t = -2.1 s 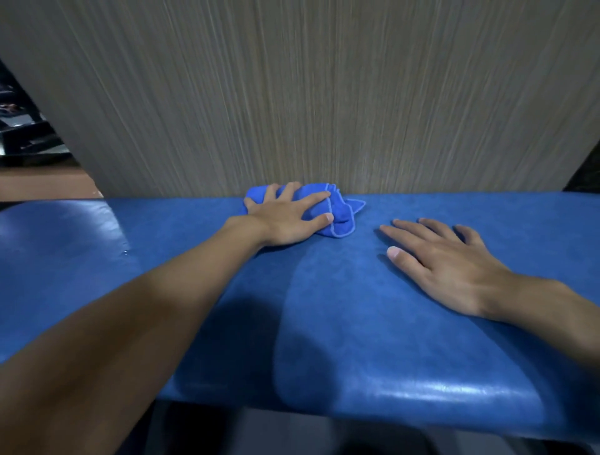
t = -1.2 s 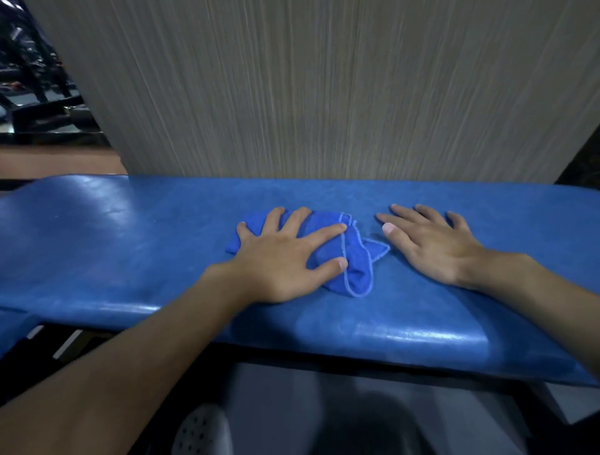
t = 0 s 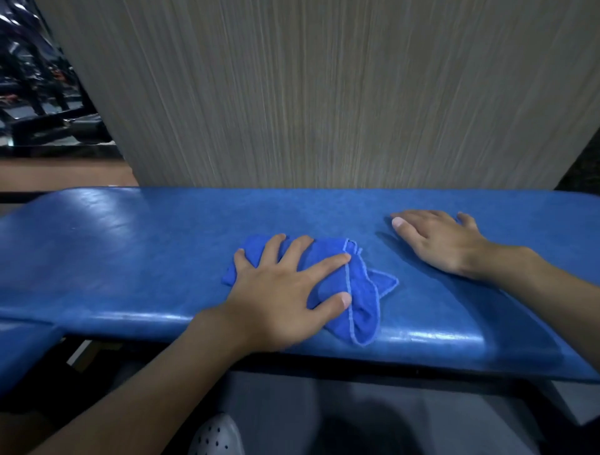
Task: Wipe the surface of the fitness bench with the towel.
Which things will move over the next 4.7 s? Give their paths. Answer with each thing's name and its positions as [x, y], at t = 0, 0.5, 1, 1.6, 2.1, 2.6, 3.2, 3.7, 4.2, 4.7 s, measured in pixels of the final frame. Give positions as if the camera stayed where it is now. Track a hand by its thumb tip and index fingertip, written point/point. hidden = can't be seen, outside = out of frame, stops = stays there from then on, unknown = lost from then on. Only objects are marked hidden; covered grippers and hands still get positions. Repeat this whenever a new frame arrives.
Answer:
blue microfiber towel: [311, 284] [309, 194] [303, 243] [296, 241] [302, 198] [289, 277] [291, 218] [294, 205] [277, 284] [284, 203]
left hand: [343, 294]/[343, 244] [331, 197]/[329, 183] [328, 255]/[330, 222] [323, 248]/[323, 219] [320, 205]/[321, 186] [315, 300]/[322, 247] [309, 223]/[312, 200] [310, 214]/[312, 193] [296, 309]/[310, 254] [301, 210]/[303, 188]
right hand: [397, 219]/[388, 218] [387, 221]/[376, 211] [387, 220]/[378, 213] [370, 226]/[357, 216] [369, 226]/[357, 216] [370, 224]/[360, 220] [358, 229]/[348, 214] [358, 228]/[354, 210] [349, 217]/[344, 205] [344, 227]/[342, 209]

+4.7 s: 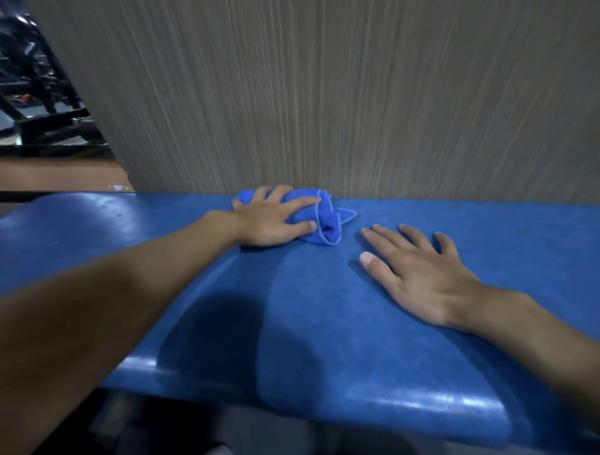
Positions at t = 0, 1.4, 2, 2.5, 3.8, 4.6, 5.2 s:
blue microfiber towel: [294, 215] [286, 210] [271, 287] [268, 291] [220, 351] [269, 214] [211, 335]
left hand: [314, 224]/[316, 199] [305, 220]/[306, 197] [292, 314]/[300, 256] [292, 308]/[298, 257] [246, 385]/[271, 300] [285, 228]/[290, 201] [226, 363]/[254, 288]
right hand: [369, 252]/[363, 226] [347, 255]/[339, 226] [352, 246]/[345, 225] [337, 252]/[334, 231] [324, 234]/[318, 222] [322, 244]/[330, 217] [315, 240]/[317, 222]

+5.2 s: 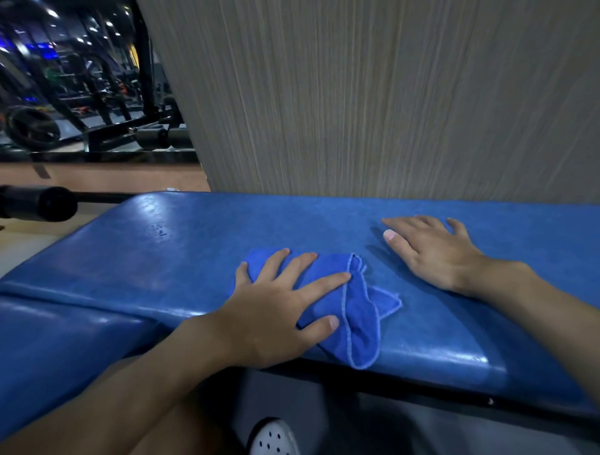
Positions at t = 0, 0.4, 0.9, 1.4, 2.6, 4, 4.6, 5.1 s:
blue microfiber towel: [317, 301] [321, 218] [319, 223] [291, 298] [280, 284] [246, 293] [281, 217] [275, 219]
left hand: [334, 321]/[346, 267] [335, 227]/[339, 203] [334, 235]/[337, 210] [306, 316]/[322, 265] [292, 309]/[307, 259] [264, 319]/[277, 265] [291, 223]/[296, 202] [288, 231]/[294, 207]
right hand: [389, 231]/[383, 218] [377, 239]/[375, 219] [381, 236]/[383, 216] [364, 232]/[364, 213] [360, 239]/[362, 215] [340, 232]/[346, 207] [323, 239]/[328, 216] [323, 237]/[330, 217]

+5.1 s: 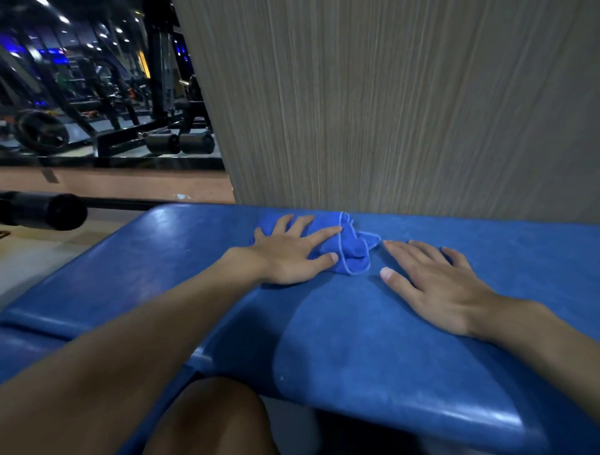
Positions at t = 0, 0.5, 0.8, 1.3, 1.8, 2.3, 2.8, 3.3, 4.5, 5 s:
blue microfiber towel: [318, 241] [295, 334] [302, 258] [305, 225] [262, 327] [287, 248] [292, 227] [244, 317] [227, 291] [240, 255]
left hand: [334, 256]/[339, 227] [316, 349]/[325, 291] [317, 265]/[322, 236] [321, 235]/[324, 213] [277, 352]/[294, 292] [302, 256]/[306, 229] [307, 238]/[311, 214] [258, 340]/[269, 282] [235, 311]/[250, 265] [250, 263]/[258, 232]
right hand: [387, 268]/[384, 240] [378, 263]/[373, 234] [367, 266]/[365, 236] [369, 262]/[367, 235] [363, 261]/[363, 234] [349, 271]/[347, 240] [350, 265]/[351, 236] [337, 263]/[339, 231] [325, 264]/[327, 237] [302, 255]/[303, 236]

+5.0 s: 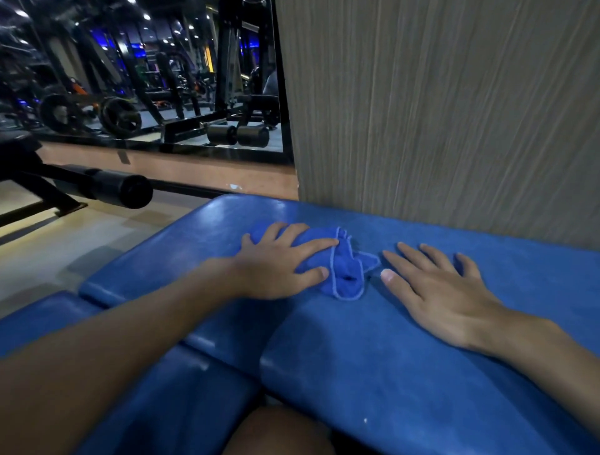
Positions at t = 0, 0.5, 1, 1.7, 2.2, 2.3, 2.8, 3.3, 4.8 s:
blue microfiber towel: [312, 259] [327, 221] [256, 320] [311, 218] [276, 268] [250, 297] [291, 236] [292, 226] [207, 273]
left hand: [325, 270]/[332, 237] [340, 234]/[345, 210] [264, 349]/[291, 290] [327, 226]/[332, 206] [291, 287]/[301, 247] [256, 318]/[283, 268] [301, 244]/[311, 218] [304, 238]/[311, 213] [212, 293]/[233, 255]
right hand: [391, 271]/[382, 246] [388, 271]/[382, 247] [393, 273]/[385, 254] [359, 265]/[363, 240] [364, 260]/[366, 242] [365, 263]/[365, 246] [350, 254]/[354, 233] [350, 256]/[354, 235] [305, 256]/[318, 230]

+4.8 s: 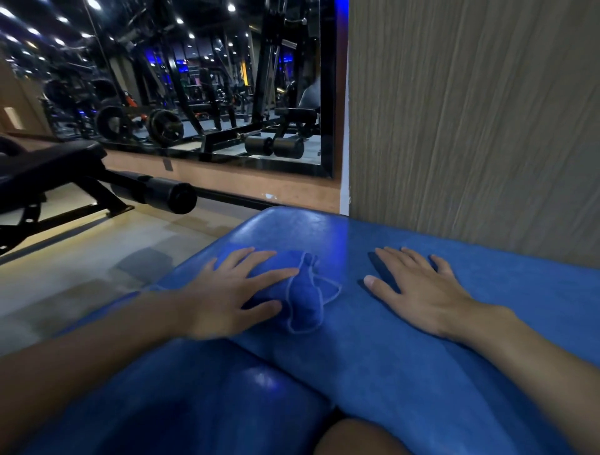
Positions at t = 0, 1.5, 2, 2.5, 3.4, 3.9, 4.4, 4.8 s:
blue microfiber towel: [274, 287] [230, 287] [286, 219] [292, 212] [328, 227] [438, 252] [487, 273] [495, 275]
left hand: [281, 308]/[296, 270] [243, 303]/[256, 268] [305, 223]/[298, 208] [306, 214]/[295, 197] [339, 231]/[335, 215] [460, 260]/[448, 238] [453, 264]/[441, 243] [441, 273]/[425, 254]
right hand: [368, 276]/[375, 248] [345, 277]/[351, 251] [345, 275]/[349, 250] [342, 272]/[347, 250] [468, 282]/[458, 258] [584, 328]/[552, 290] [520, 260]/[509, 238] [470, 267]/[462, 254]

